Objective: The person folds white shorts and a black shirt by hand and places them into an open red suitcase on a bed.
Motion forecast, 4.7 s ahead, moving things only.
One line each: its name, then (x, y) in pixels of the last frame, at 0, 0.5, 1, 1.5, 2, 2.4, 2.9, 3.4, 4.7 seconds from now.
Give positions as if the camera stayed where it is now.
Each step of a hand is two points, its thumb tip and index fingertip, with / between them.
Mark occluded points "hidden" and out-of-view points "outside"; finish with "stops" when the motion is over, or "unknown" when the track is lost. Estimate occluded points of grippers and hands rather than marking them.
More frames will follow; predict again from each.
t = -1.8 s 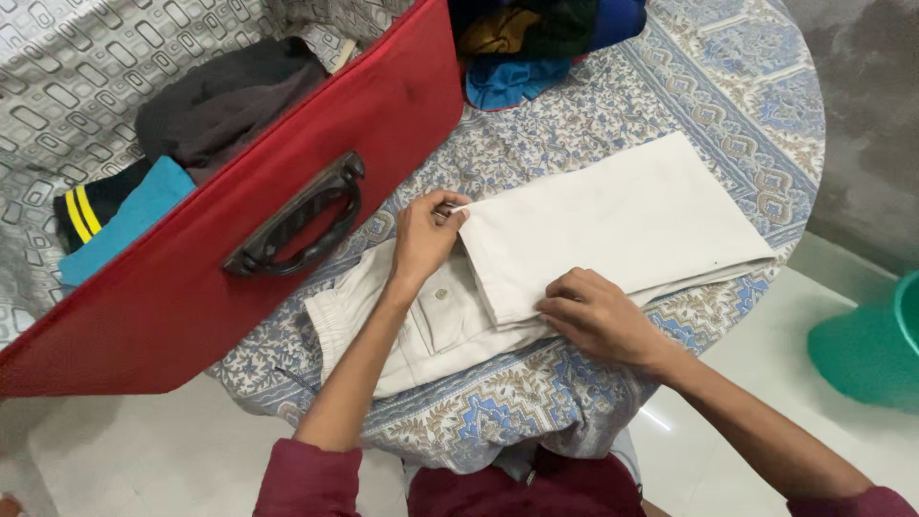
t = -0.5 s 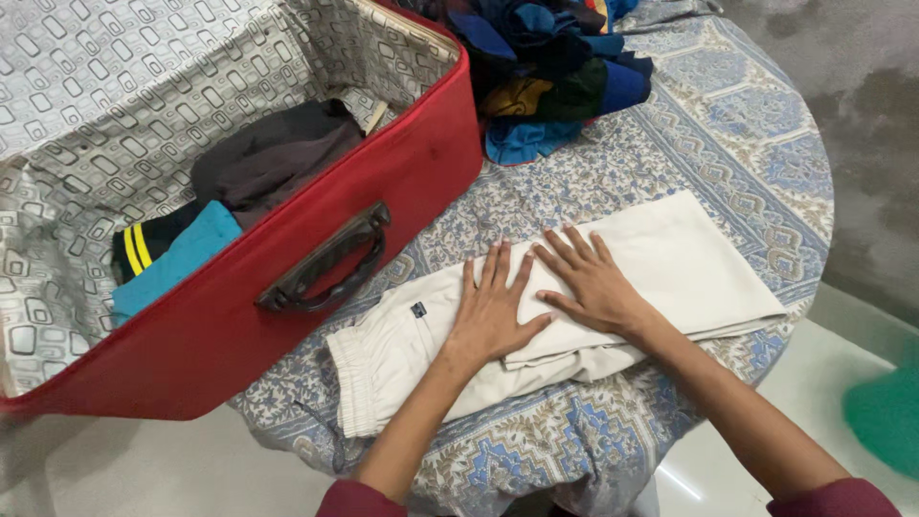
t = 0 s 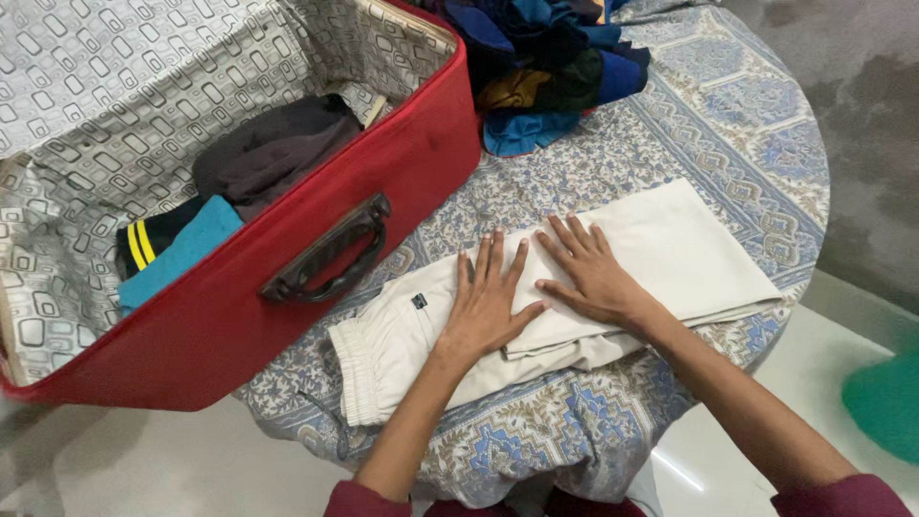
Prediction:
white cargo pants: (557, 294) (551, 298) (566, 287) (600, 273) (610, 268) (576, 287) (570, 297) (575, 307) (623, 265)
left hand: (545, 309)/(519, 242) (430, 365)/(395, 308) (353, 381)/(289, 352) (505, 325)/(471, 275) (521, 369)/(551, 308) (485, 390)/(530, 347) (493, 325)/(469, 265) (506, 344)/(491, 275) (687, 309)/(700, 230)
right hand: (538, 287)/(537, 233) (454, 411)/(442, 334) (465, 321)/(451, 312) (588, 286)/(563, 278) (623, 327)/(624, 308) (595, 349)/(620, 304) (516, 311)/(521, 251) (498, 328)/(503, 270) (679, 273)/(649, 259)

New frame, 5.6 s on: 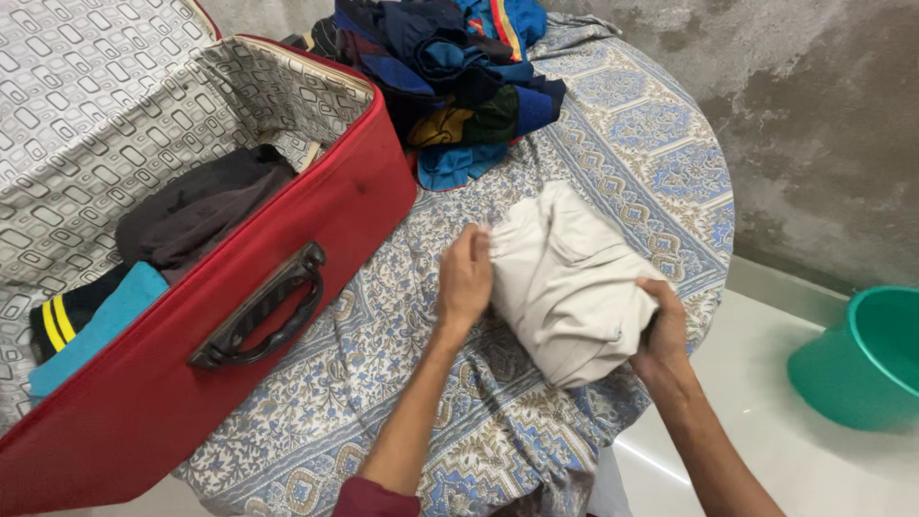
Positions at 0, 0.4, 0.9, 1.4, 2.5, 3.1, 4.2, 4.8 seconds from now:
white cargo pants: (574, 284) (556, 287) (553, 285) (555, 282) (550, 289) (548, 282) (558, 295) (540, 303)
left hand: (488, 234)/(486, 238) (493, 260)/(471, 239) (478, 242)/(469, 235) (471, 254)/(461, 233) (505, 202)/(495, 206) (502, 197)/(487, 193) (469, 283)/(458, 249) (435, 274)/(447, 246)
right hand: (639, 282)/(628, 269) (596, 348)/(641, 331) (564, 371)/(580, 374) (550, 371)/(560, 383) (637, 305)/(649, 296) (638, 313)/(652, 316) (539, 402)/(555, 410) (528, 430)/(542, 424)

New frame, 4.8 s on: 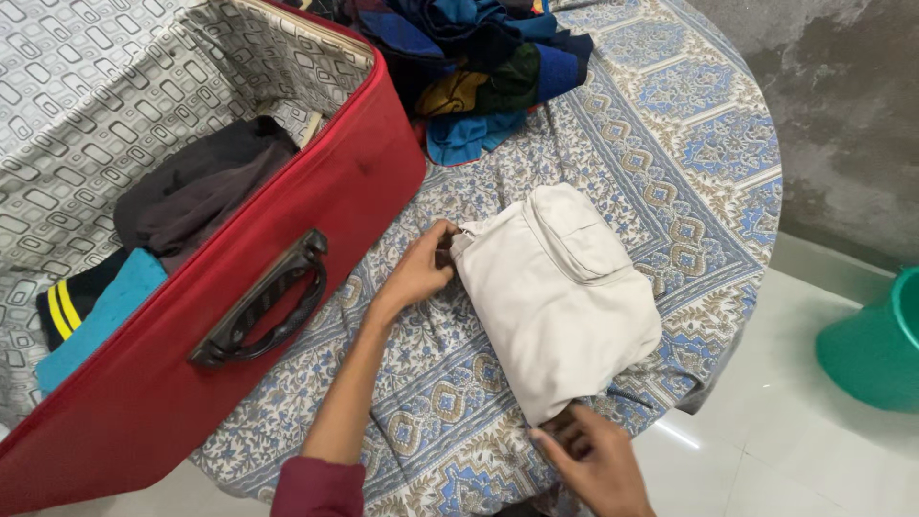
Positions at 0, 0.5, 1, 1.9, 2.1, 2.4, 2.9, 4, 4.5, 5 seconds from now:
white cargo pants: (557, 299) (559, 302) (553, 301) (550, 297) (554, 301) (551, 304) (564, 304) (507, 338) (429, 335) (299, 251)
left hand: (444, 265)/(458, 235) (563, 281)/(583, 227) (552, 278)/(560, 217) (518, 264)/(508, 216) (500, 285)/(473, 241) (492, 320)/(447, 279) (460, 279)/(492, 275) (464, 349)/(433, 311) (375, 368)/(344, 313) (236, 320)/(211, 274)
right hand: (540, 432)/(555, 425) (531, 356)/(571, 278) (554, 358)/(581, 273) (566, 238)/(580, 197) (605, 236)/(627, 226) (596, 259)/(616, 265) (615, 258)/(609, 272) (577, 311)/(561, 304) (539, 300)/(524, 320) (456, 250)/(451, 285)

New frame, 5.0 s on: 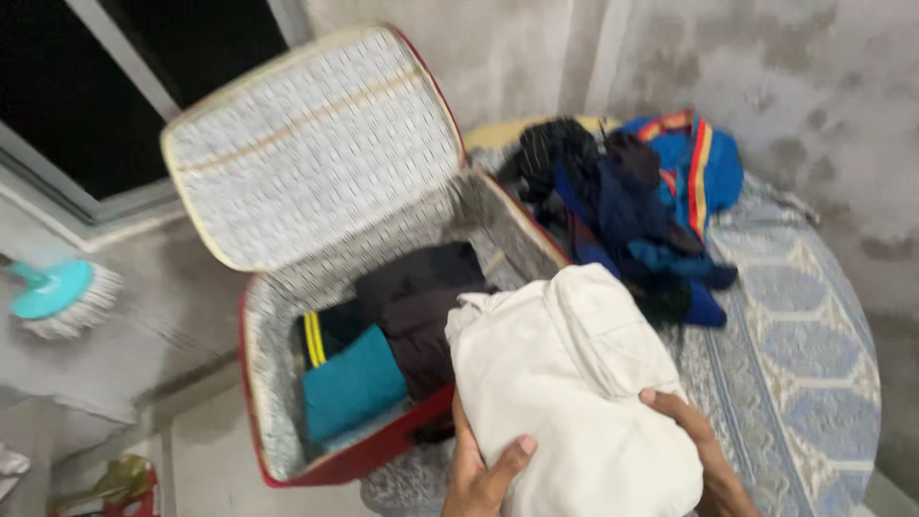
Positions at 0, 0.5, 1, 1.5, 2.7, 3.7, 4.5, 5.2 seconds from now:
white cargo pants: (574, 395) (464, 290) (439, 259) (422, 247) (442, 193) stops
black-brown garment: (632, 158) (632, 158) (632, 158) (632, 158) (632, 158) (632, 158) (632, 158) (689, 64)
left hand: (530, 438)/(476, 365) (426, 333)/(377, 288) (425, 296)/(381, 269) (432, 291)/(389, 236) (498, 228)/(462, 154) (671, 237)/(640, 169) (714, 241)/(677, 181) (710, 240)/(666, 186)
right hand: (650, 396)/(620, 409) (556, 290)/(540, 297) (491, 263)/(488, 264) (448, 267)/(455, 212) (476, 212)/(474, 161) (630, 247)/(657, 198) (677, 208)/(698, 189) (677, 184)/(708, 164)

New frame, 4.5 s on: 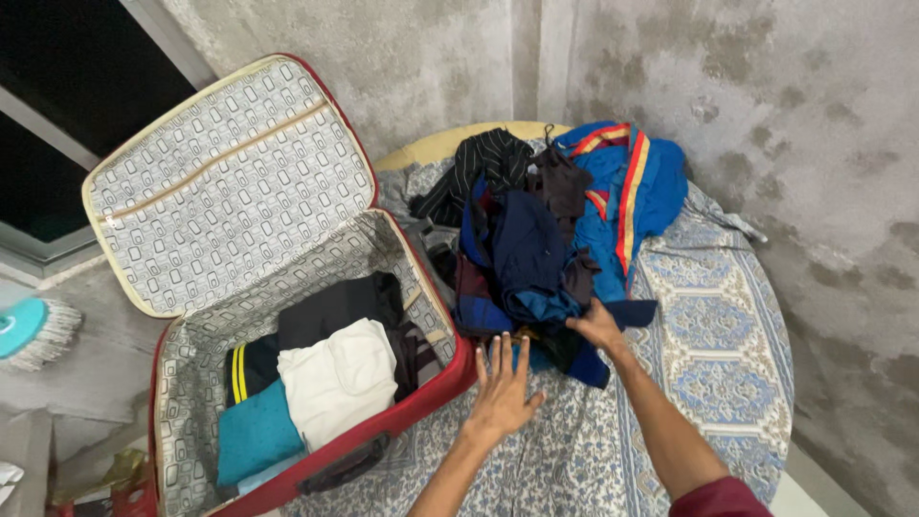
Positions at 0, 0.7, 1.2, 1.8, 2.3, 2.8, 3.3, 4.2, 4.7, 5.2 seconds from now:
black-brown garment: (561, 197) (560, 199) (605, 228) (527, 478) outside outside outside outside (495, 509) outside
left hand: (544, 394)/(521, 335) (537, 397)/(509, 341) (554, 409)/(533, 352) (528, 494)/(526, 436) (449, 516)/(442, 447) outside outside outside (431, 513)/(436, 491) (422, 494)/(431, 490)
right hand: (561, 317)/(590, 291) (567, 289)/(602, 265) (651, 225)/(642, 220) (559, 365)/(543, 370) (493, 488)/(527, 455) outside (540, 461)/(559, 443) (552, 482)/(539, 486) (550, 480)/(553, 462) outside/(504, 516)

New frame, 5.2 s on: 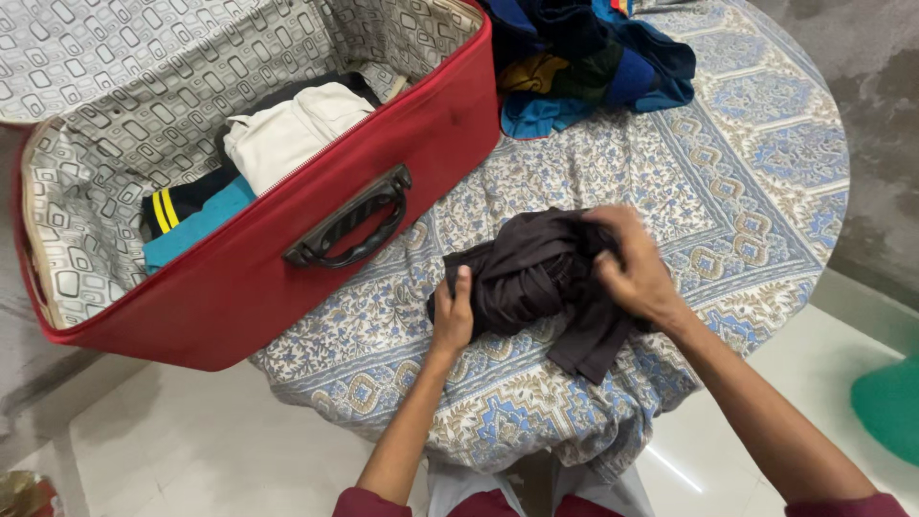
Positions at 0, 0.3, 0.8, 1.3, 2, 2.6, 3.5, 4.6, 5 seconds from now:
black-brown garment: (553, 283) (550, 289) (560, 274) (561, 280) (581, 290) (594, 266) (572, 255) (567, 255) (555, 254)
left hand: (467, 269)/(472, 287) (442, 269)/(462, 241) (445, 250)/(439, 226) (493, 271)/(441, 231) (538, 224)/(530, 197) (542, 265)/(520, 212) (514, 267)/(488, 234) (498, 290)/(489, 235) (490, 281)/(455, 234)
right hand: (594, 260)/(590, 217) (588, 278)/(571, 242) (641, 245)/(636, 229) (555, 282)/(567, 239) (603, 239)/(609, 204) (645, 181)/(616, 197) (598, 233)/(617, 211) (613, 213)/(615, 211) (624, 205)/(638, 185)

